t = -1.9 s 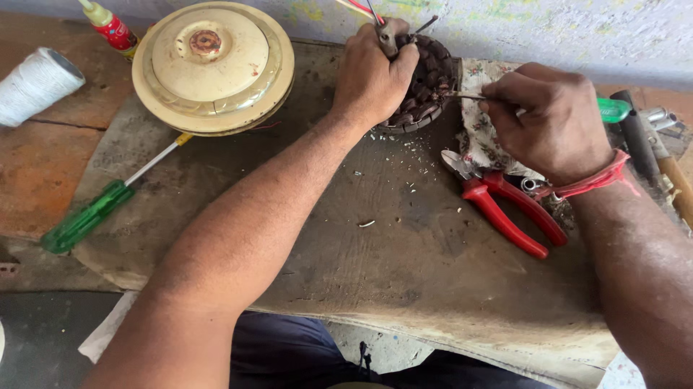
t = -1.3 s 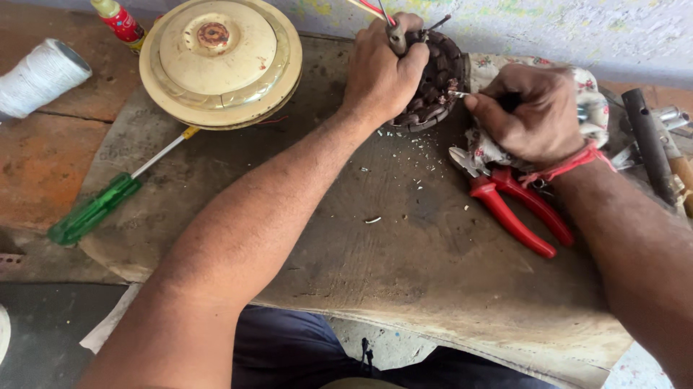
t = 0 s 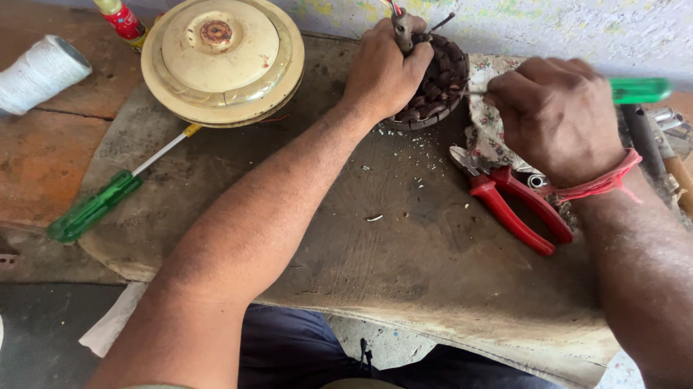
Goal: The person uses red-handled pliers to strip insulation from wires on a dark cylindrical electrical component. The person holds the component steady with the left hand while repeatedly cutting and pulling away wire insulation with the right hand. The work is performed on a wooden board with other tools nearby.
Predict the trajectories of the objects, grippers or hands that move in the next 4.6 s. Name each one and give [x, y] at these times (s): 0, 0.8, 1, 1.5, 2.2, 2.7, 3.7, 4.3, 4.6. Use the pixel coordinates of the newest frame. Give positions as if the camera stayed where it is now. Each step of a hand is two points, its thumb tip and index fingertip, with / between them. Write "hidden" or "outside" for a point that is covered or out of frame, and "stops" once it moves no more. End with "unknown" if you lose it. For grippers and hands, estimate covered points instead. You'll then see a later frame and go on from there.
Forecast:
red-handled cutting pliers: [497, 189] [497, 189] [497, 189] [497, 189] [497, 189] [497, 189] [498, 220] [525, 122] [518, 124]
small green-handled screwdriver: [622, 91] [481, 81] [479, 85] [614, 130] [463, 112] [478, 113] [628, 211] stops
left hand: [424, 47]/[420, 28] [420, 41]/[415, 49] [418, 37]/[410, 23] [425, 49]/[422, 26] [423, 44]/[425, 23] [425, 43]/[423, 33] [428, 41]/[424, 26] stops
right hand: [495, 92]/[500, 97] [486, 81]/[496, 94] [482, 90]/[486, 93] [486, 106]/[500, 110] [474, 117]/[478, 119] [490, 115]/[496, 118] [495, 233]/[513, 240] [551, 172]/[547, 140] [537, 182]/[529, 151]

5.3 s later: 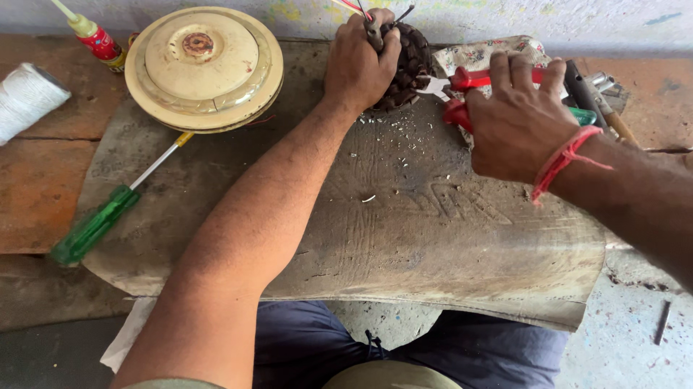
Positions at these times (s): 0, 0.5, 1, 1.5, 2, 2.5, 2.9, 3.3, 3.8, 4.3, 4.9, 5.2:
red-handled cutting pliers: [466, 95] [464, 100] [468, 90] [489, 70] [470, 65] [474, 68] [480, 85] [484, 156] [476, 153] [496, 153] [499, 112] [488, 116]
left hand: [394, 33]/[388, 16] [389, 32]/[387, 22] [388, 28]/[384, 27] [389, 32]/[385, 22] [388, 34]/[386, 23] [391, 30]/[390, 29] [394, 36]/[392, 27] [412, 34]/[379, 28] [396, 50]/[393, 29] [402, 44]/[387, 30] [410, 42]/[384, 23] [398, 42]/[385, 25]
right hand: [495, 147]/[483, 121] [487, 140]/[483, 123] [496, 120]/[484, 101] [502, 84]/[508, 63] [495, 75]/[487, 36] [512, 95]/[515, 77] [512, 107]/[495, 101] [472, 185]/[474, 150] [480, 178]/[498, 162] [483, 169]/[514, 139] [488, 136]/[489, 130] [484, 135]/[490, 134]

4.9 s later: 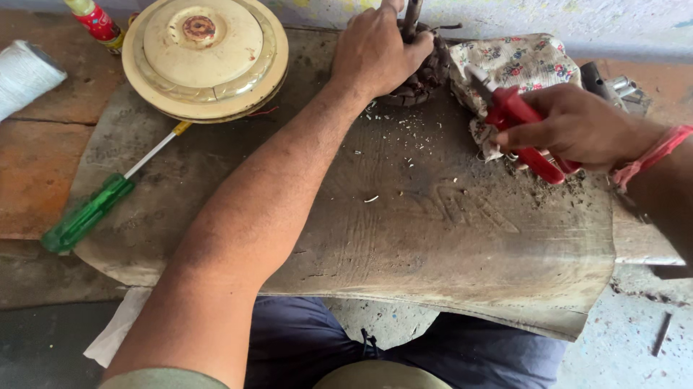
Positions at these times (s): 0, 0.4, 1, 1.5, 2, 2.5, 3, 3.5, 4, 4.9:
red-handled cutting pliers: [513, 115] [502, 118] [494, 124] [498, 112] [488, 131] [494, 121] [493, 125] stops
left hand: [425, 34]/[399, 12] [412, 34]/[400, 14] [416, 43]/outside [420, 48]/outside [412, 45]/outside [410, 46]/outside [418, 46]/[403, 2] [414, 49]/outside stops
right hand: [501, 139]/[502, 133] [497, 138]/[502, 137] [492, 129]/[491, 122] [494, 143]/[493, 120] [489, 164]/[496, 154] [497, 153]/[493, 130] [476, 157]/[493, 141] [498, 152]/[502, 134] [483, 156]/[501, 145] [480, 150]/[506, 125]

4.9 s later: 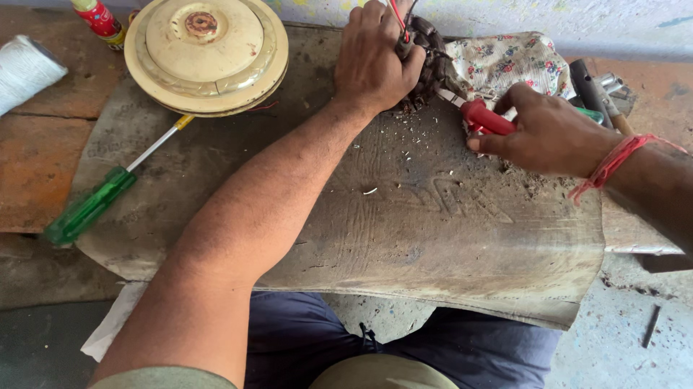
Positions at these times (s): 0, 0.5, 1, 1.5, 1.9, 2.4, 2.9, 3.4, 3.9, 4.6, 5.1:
left hand: [410, 42]/outside [423, 46]/[417, 2] [402, 43]/outside [413, 46]/outside [421, 38]/outside [394, 37]/outside [396, 44]/outside [404, 45]/outside [408, 58]/outside [402, 45]/outside [405, 45]/outside
right hand: [475, 142]/[500, 119] [489, 157]/[495, 137] [490, 145]/[499, 125] [486, 144]/[510, 117] [487, 157]/[498, 137] [476, 143]/[510, 110] [469, 152]/[484, 152] [462, 148]/[478, 141] [466, 155]/[491, 147] [478, 145]/[483, 147] [469, 154]/[494, 153]

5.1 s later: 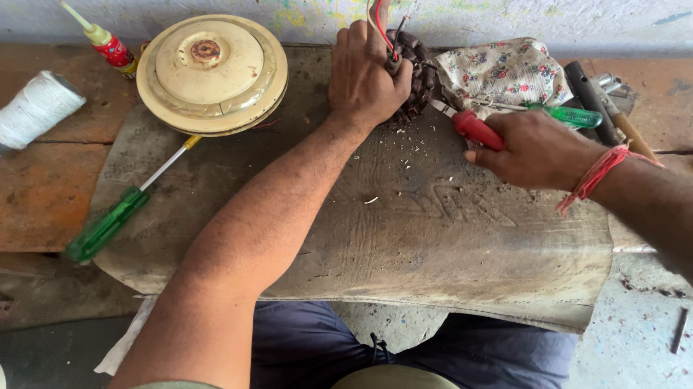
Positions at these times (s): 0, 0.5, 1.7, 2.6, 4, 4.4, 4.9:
red-handled cutting pliers: [476, 130] [476, 126] [480, 145] [513, 116] [481, 64] [488, 80] [492, 106]
left hand: [398, 57]/[376, 12] [399, 58]/[372, 7] [383, 51]/outside [387, 49]/[386, 9] [387, 46]/[385, 21] [389, 45]/[383, 24] [383, 46]/[379, 22]
right hand: [467, 158]/[492, 156] [464, 144]/[484, 150] [482, 157]/[496, 128] [500, 130]/[501, 128] [505, 69]/[512, 46] [497, 104]/[516, 87] [495, 126]/[520, 116]

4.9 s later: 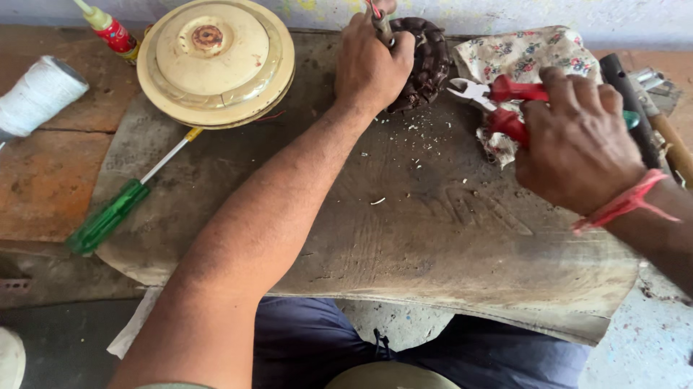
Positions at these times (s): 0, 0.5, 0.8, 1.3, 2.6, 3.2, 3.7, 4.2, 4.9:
red-handled cutting pliers: [511, 106] [495, 109] [484, 113] [494, 90] [518, 95] [516, 84] [515, 95] [483, 122] [527, 98]
left hand: [395, 36]/[391, 9] [396, 37]/[385, 6] [395, 39]/[386, 9] [395, 32]/[391, 7] [394, 31]/[389, 7] [396, 33]/[389, 5] [408, 41]/outside [418, 43]/outside [418, 36]/[387, 23]
right hand: [513, 129]/[541, 118] [513, 146]/[529, 133] [511, 153]/[500, 143] [521, 99]/[537, 73] [540, 105]/[534, 102] [542, 92]/[540, 102] [489, 131]/[544, 90] [489, 135]/[510, 127] [503, 128]/[505, 117]

